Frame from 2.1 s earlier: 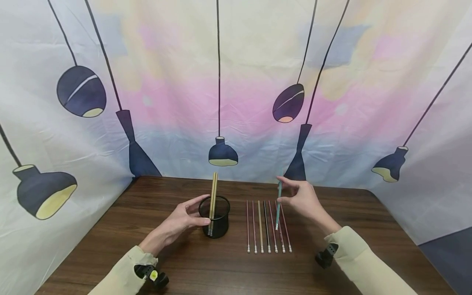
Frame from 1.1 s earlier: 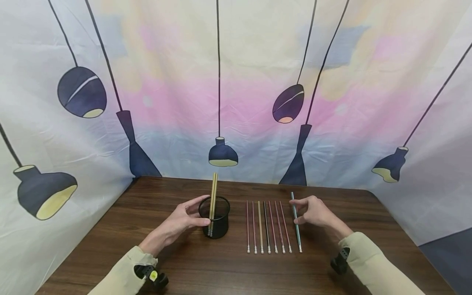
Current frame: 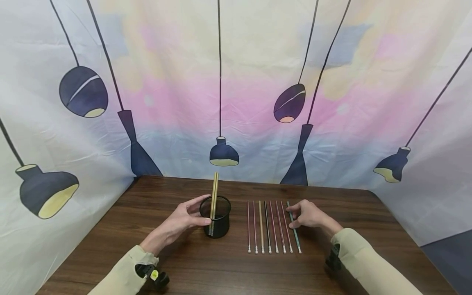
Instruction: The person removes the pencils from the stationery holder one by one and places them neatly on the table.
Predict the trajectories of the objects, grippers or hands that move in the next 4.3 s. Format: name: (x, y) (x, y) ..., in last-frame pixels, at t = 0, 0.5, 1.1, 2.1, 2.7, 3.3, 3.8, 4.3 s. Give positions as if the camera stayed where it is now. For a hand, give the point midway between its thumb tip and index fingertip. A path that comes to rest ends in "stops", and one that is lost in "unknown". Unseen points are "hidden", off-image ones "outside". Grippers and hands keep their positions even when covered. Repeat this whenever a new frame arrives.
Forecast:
right hand: (283, 220) (282, 219) (282, 219) (271, 205) (239, 203) (215, 198) (208, 196) (208, 195)

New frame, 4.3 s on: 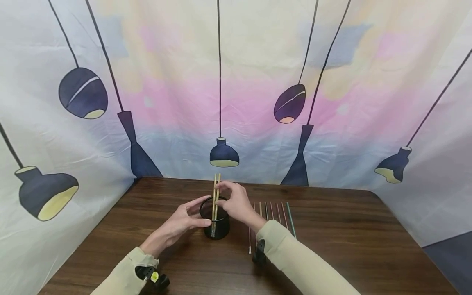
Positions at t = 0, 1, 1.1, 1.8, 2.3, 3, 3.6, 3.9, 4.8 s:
yellow pencil: (218, 204) (219, 202) (219, 201) (220, 191) (224, 183) (254, 182) (282, 197) (295, 205) (305, 225)
right hand: (208, 196) (208, 195) (208, 193) (209, 184) (213, 175) (244, 174) (270, 188) (284, 196) (292, 216)

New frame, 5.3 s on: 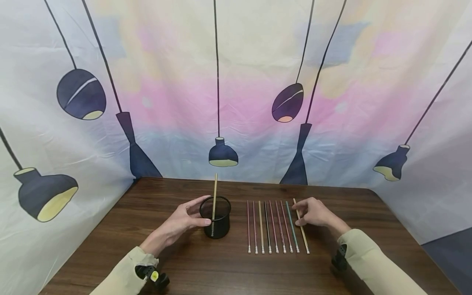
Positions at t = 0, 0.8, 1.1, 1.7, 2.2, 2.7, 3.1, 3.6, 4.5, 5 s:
right hand: (289, 218) (288, 219) (288, 219) (288, 218) (283, 212) (256, 207) (229, 201) (209, 196) (205, 196) (202, 198)

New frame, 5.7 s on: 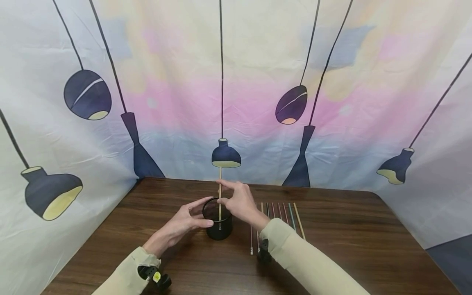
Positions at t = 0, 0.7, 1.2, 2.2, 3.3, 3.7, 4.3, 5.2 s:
yellow pencil: (221, 199) (224, 192) (228, 182) (276, 191) (315, 222) (313, 226) (310, 227) (308, 228)
right hand: (209, 190) (213, 184) (219, 174) (267, 182) (305, 214) (303, 219) (298, 220) (297, 221)

